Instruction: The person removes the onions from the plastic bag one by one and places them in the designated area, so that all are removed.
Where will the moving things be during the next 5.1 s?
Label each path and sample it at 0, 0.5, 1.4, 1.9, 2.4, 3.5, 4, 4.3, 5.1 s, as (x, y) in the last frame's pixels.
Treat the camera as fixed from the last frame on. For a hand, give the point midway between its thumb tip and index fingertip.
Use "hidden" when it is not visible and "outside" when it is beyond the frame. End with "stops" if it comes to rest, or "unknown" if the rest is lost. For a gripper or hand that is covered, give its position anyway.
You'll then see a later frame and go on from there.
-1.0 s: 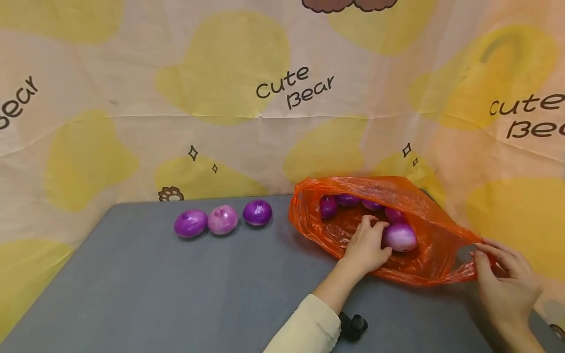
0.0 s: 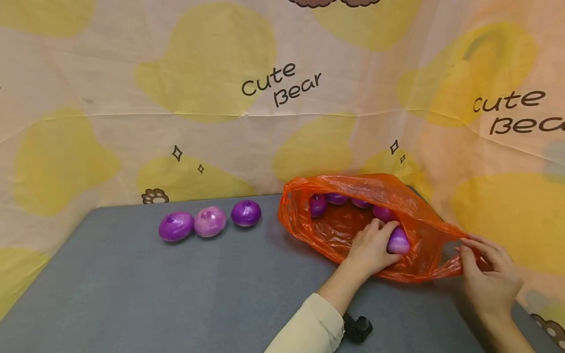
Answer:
purple onion: (397, 240) (385, 234) (380, 240) (380, 229) (369, 221) (239, 216) (160, 196) (142, 201) (132, 217)
left hand: (399, 241) (381, 236) (383, 240) (383, 230) (373, 219) (242, 212) (165, 192) (146, 193) (131, 212)

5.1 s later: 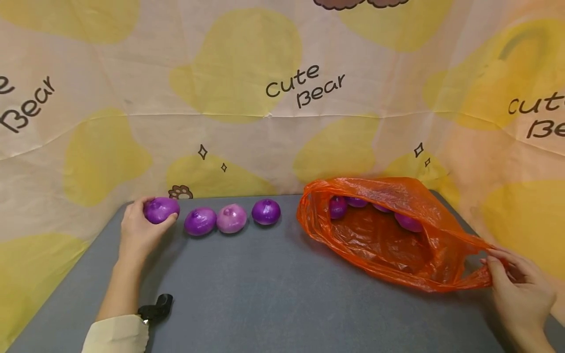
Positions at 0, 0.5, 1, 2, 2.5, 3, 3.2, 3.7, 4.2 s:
purple onion: (162, 210) (160, 218) (160, 224) (163, 225) stops
left hand: (159, 206) (156, 215) (157, 220) (158, 216) (149, 192) (262, 194) (303, 199) (369, 197) (373, 201)

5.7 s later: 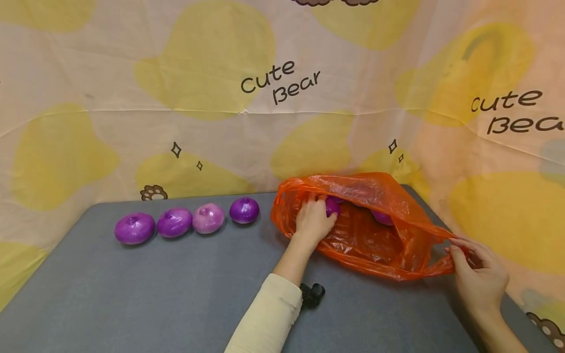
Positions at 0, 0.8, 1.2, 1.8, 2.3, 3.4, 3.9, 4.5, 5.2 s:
dark purple onion: (329, 206) (339, 221) (351, 215) (309, 217) (249, 230) (146, 250) (125, 254) (124, 259) (124, 260)
left hand: (328, 206) (341, 222) (351, 215) (312, 215) (252, 228) (149, 248) (128, 252) (127, 254) (126, 257)

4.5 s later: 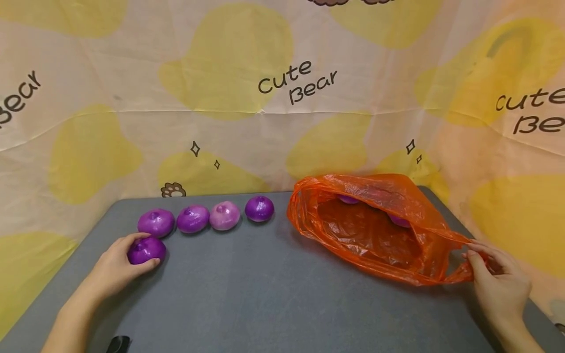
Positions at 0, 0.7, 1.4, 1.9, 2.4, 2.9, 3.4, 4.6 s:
purple onion: (349, 199) (349, 199) (349, 199) (349, 199) (349, 199) (349, 199) hidden (362, 201)
left hand: (149, 248) (148, 250) (149, 242) (190, 233) (299, 239) (347, 227) (365, 210) (358, 202)
right hand: (468, 247) (473, 246) (487, 245) (494, 247) (496, 248) (496, 248) (490, 250) (487, 248)

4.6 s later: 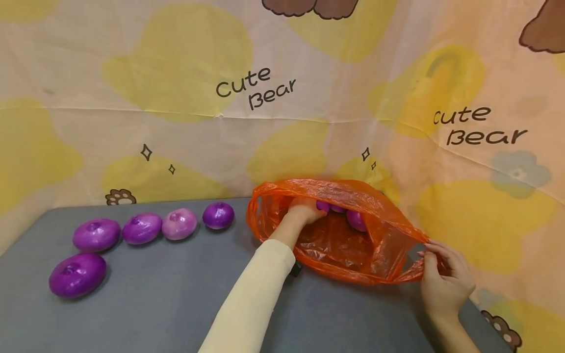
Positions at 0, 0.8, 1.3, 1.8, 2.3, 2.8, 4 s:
purple onion: (321, 206) (324, 226) (319, 231) (303, 231) (245, 237) (183, 237) (144, 248)
left hand: (318, 206) (327, 227) (322, 232) (308, 230) (252, 235) (192, 236) (150, 246)

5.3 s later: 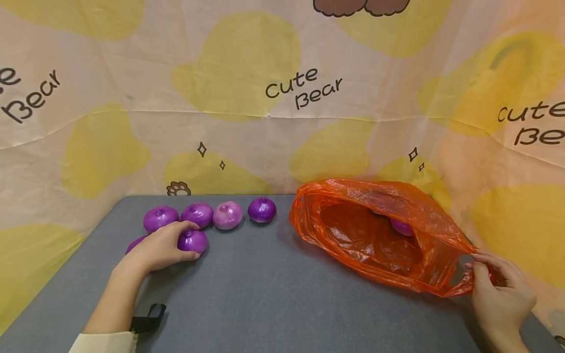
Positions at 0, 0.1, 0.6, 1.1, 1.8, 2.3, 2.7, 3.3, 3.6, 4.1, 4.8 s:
left hand: (197, 243) (197, 243) (199, 234) (269, 226) (344, 234) (377, 236) (390, 232) (396, 223) (393, 215) (398, 207) (385, 212)
right hand: (477, 257) (477, 257) (479, 256) (481, 255) (485, 255) (489, 255) (490, 255) (486, 256) stops

